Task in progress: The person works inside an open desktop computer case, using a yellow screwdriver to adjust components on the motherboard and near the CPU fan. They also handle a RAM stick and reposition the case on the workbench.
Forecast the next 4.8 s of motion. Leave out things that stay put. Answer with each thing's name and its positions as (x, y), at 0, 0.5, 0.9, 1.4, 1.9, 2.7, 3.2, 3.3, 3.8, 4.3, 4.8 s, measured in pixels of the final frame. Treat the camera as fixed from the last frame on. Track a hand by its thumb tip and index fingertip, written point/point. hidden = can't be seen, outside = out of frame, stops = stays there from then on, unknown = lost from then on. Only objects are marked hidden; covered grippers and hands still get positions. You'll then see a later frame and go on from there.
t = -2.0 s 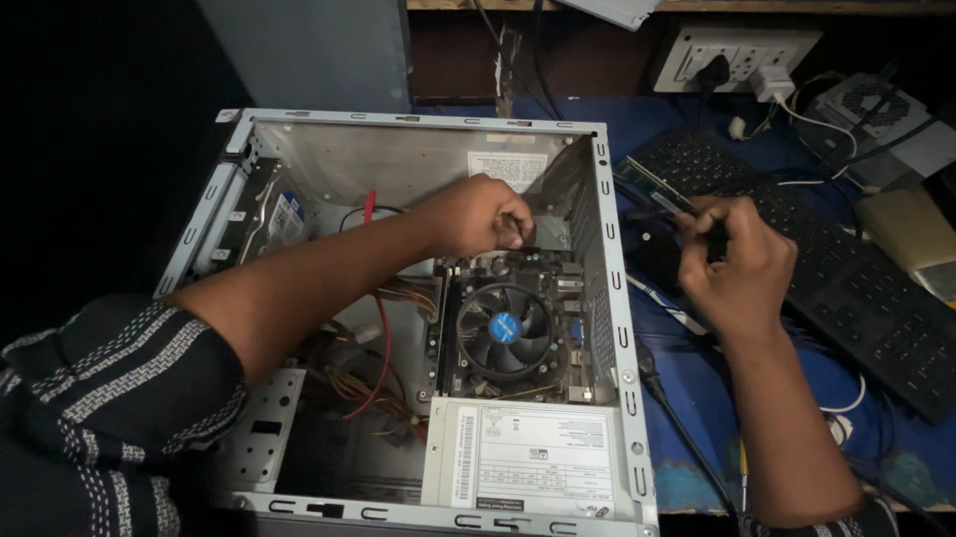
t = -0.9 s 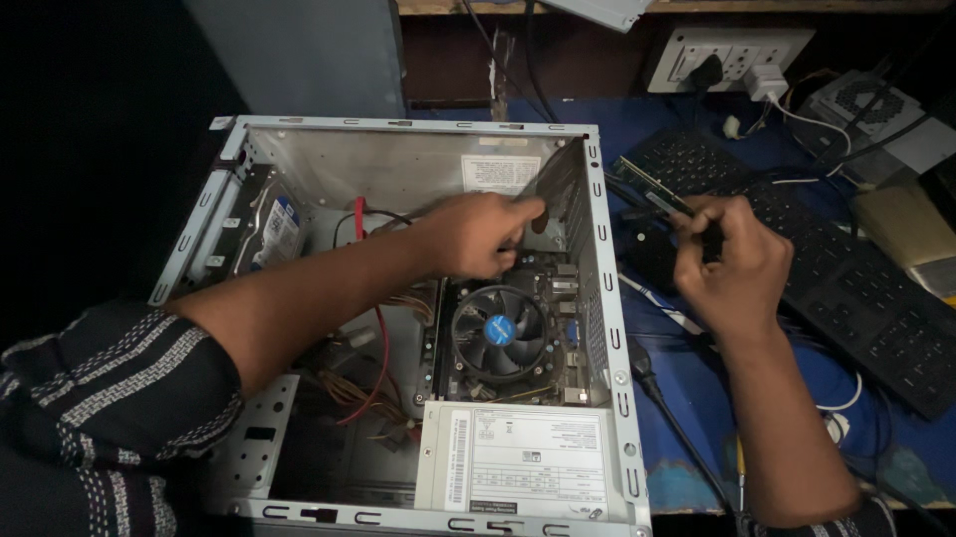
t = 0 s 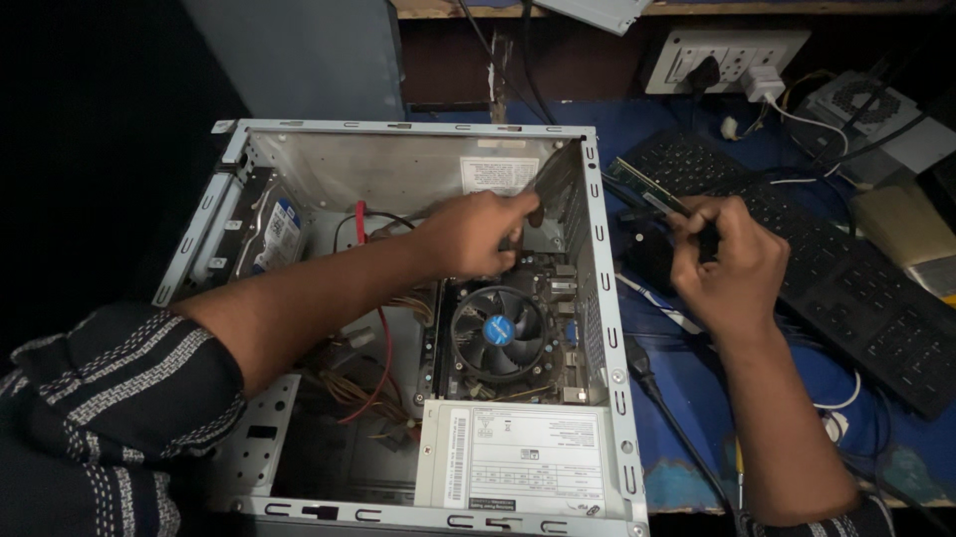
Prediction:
green RAM stick: (651, 189) (667, 206) (661, 198) (648, 182) (648, 173) (604, 192) (545, 203) (526, 206) (649, 191) (648, 242) (692, 287)
left hand: (508, 261)/(522, 223) (527, 272)/(546, 226) (522, 267)/(549, 231) (486, 256)/(511, 238) (478, 255)/(507, 233) (445, 257)/(493, 219) (389, 276)/(429, 256) (380, 281)/(425, 260) (395, 203)/(444, 162) (125, 333)/(123, 249) (49, 457)/(80, 415)
right hand: (683, 216)/(700, 224) (694, 228)/(710, 236) (689, 224)/(709, 233) (678, 211)/(697, 218) (683, 207)/(700, 212) (652, 226)/(662, 231) (590, 232)/(605, 247) (575, 232)/(590, 250) (673, 223)/(678, 215) (676, 261)/(673, 237) (599, 400)/(632, 366)

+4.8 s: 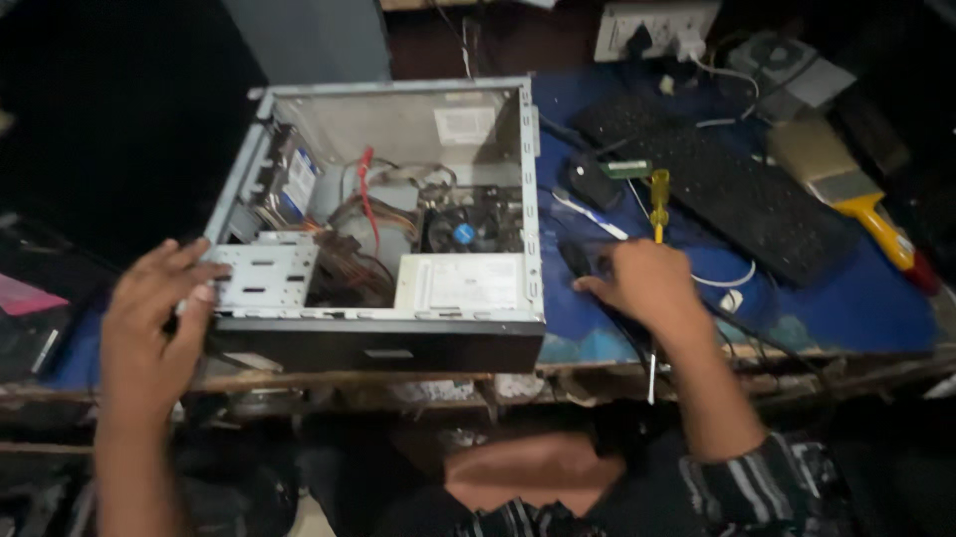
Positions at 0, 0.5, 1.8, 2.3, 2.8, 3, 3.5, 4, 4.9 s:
open desktop computer case: (385, 216) (380, 224) (423, 243) (437, 244) (430, 246) (424, 243) (407, 237) (406, 222) (406, 222)
yellow screwdriver: (659, 234) (659, 234) (659, 234) (659, 234) (659, 234) (659, 234) (659, 234) (659, 234) (766, 95)
black power cord plug: (577, 261) (579, 337) (633, 357) (639, 362) hidden hidden hidden hidden (624, 343)
left hand: (205, 288)/(219, 268) (177, 308)/(121, 258) (226, 283)/(276, 268) (260, 294)/(285, 287) (241, 281)/(295, 277) (212, 286)/(276, 268) (204, 313)/(205, 262) (223, 300)/(180, 253) (389, 251)/(360, 198)
right hand: (580, 289)/(606, 263) (581, 346)/(580, 327) (617, 359)/(609, 354) (617, 369)/(601, 326) (556, 351)/(567, 269) (556, 352)/(566, 271) (552, 348)/(558, 269) (618, 290)/(636, 247) (793, 121)/(799, 104)

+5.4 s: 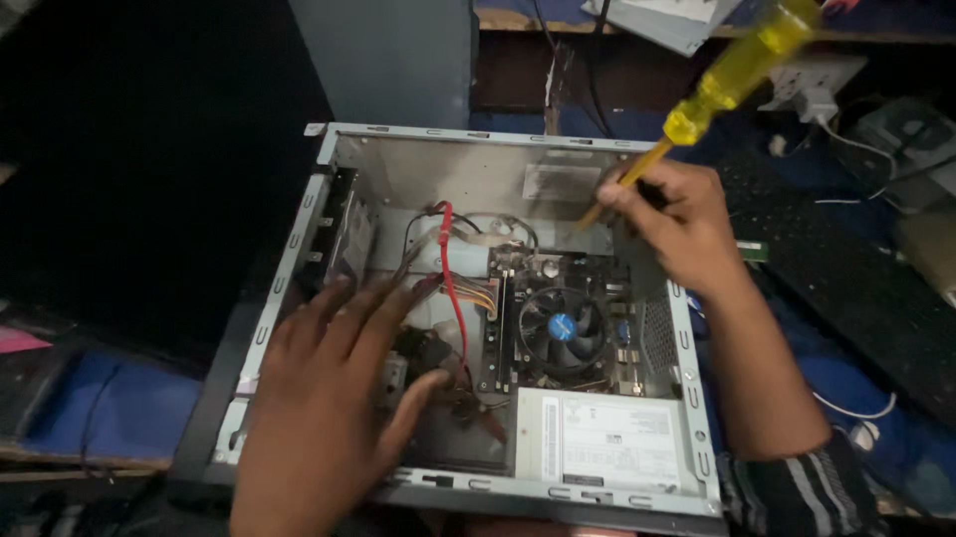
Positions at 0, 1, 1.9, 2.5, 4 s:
yellow screwdriver: (665, 145) (655, 189) (653, 190) (653, 179) (656, 169)
left hand: (434, 378)/(398, 286) (432, 393)/(393, 298) (424, 391)/(381, 297) (416, 394)/(372, 296) (410, 398)/(363, 299)
right hand: (606, 192)/(604, 193) (584, 227)/(582, 220) (582, 223)/(582, 225) (580, 220)/(577, 217) (583, 213)/(585, 217)

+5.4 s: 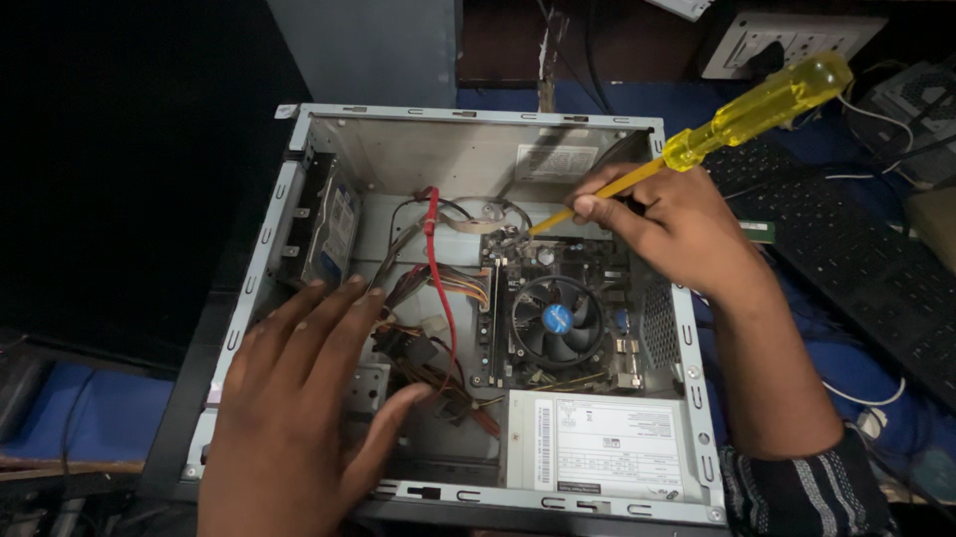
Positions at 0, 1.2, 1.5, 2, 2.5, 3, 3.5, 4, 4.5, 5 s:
yellow screwdriver: (657, 164) (656, 169) (657, 169) (659, 169) (657, 168) (657, 159) (608, 135) (603, 115) stops
left hand: (418, 394)/(370, 298) (423, 395)/(372, 297) (423, 395)/(375, 296) (419, 397)/(372, 300) (420, 395)/(373, 295) (423, 404)/(391, 316) (376, 401)/(330, 393) outside outside outside
right hand: (584, 209)/(590, 211) (583, 210)/(586, 211) (583, 211)/(587, 216) (582, 210)/(586, 209) (582, 212)/(586, 211) (583, 203)/(584, 202) (555, 179)/(557, 177) (554, 167)/(559, 167) (553, 162)/(572, 168) (552, 161)/(575, 172)

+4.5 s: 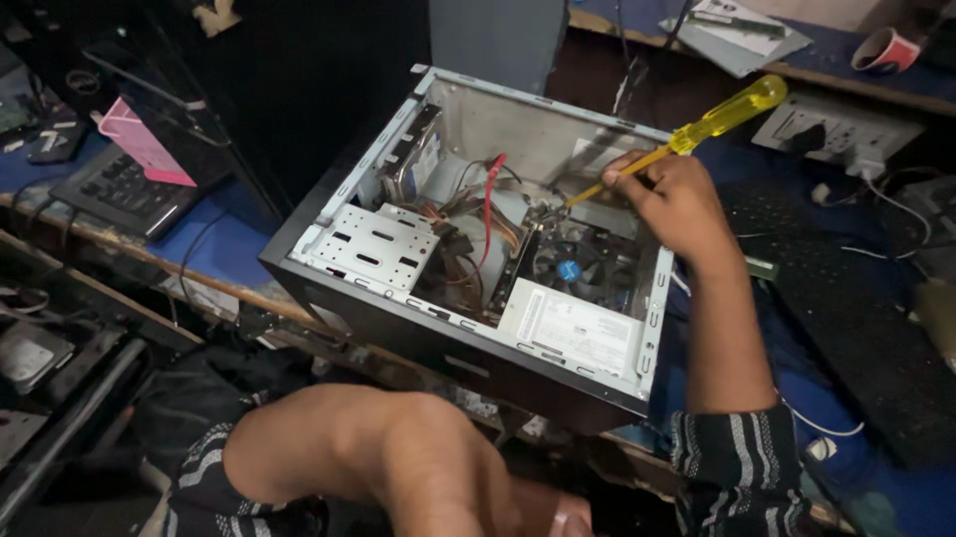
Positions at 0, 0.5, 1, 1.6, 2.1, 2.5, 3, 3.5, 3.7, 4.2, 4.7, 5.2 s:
yellow screwdriver: (665, 151) (664, 150) (689, 126) (658, 138) (660, 138) (675, 138) (669, 152) (668, 151) (661, 158) (693, 137) (680, 136) (692, 136)
left hand: (549, 499)/(552, 464) (597, 524)/(642, 482) (644, 458)/(655, 422) (653, 481)/(639, 436) (656, 485)/(633, 441) (656, 476)/(644, 435) (662, 472)/(635, 453) (660, 469)/(643, 441) (662, 468)/(645, 445) (651, 481)/(641, 442) (674, 494)/(669, 469) (660, 487)/(656, 464)
right hand: (610, 178)/(625, 189) (610, 177)/(626, 192) (642, 154)/(640, 160) (622, 164)/(630, 167) (622, 163)/(631, 171) (625, 162)/(631, 166) (613, 175)/(615, 177) (610, 179)/(613, 181) (606, 184)/(607, 184) (629, 161)/(624, 168) (627, 157)/(623, 158) (636, 144)/(629, 151)

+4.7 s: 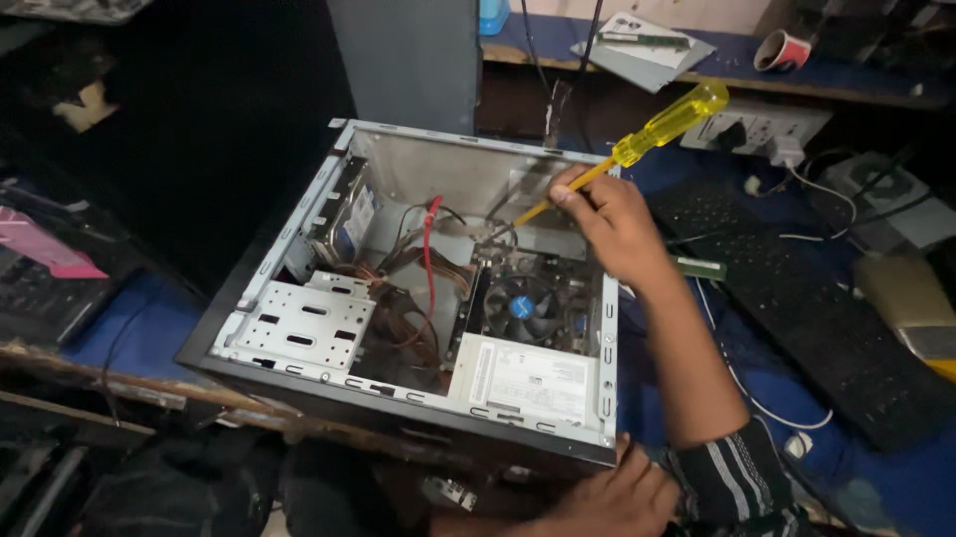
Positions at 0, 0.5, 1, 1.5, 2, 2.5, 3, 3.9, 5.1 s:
yellow screwdriver: (605, 166) (616, 164) (647, 195) (671, 214) (677, 212) (675, 207) stops
left hand: (664, 513)/(655, 487) (649, 508)/(642, 485) (519, 325)/(530, 318) (535, 272)/(550, 263) (534, 277)/(546, 268) (548, 280)/(557, 259) (534, 278)/(567, 245) (546, 268)/(565, 260) (533, 273)/(546, 255)
right hand: (559, 192)/(557, 192) (565, 178)/(561, 184) (586, 175)/(574, 171) (602, 188)/(589, 181) stops

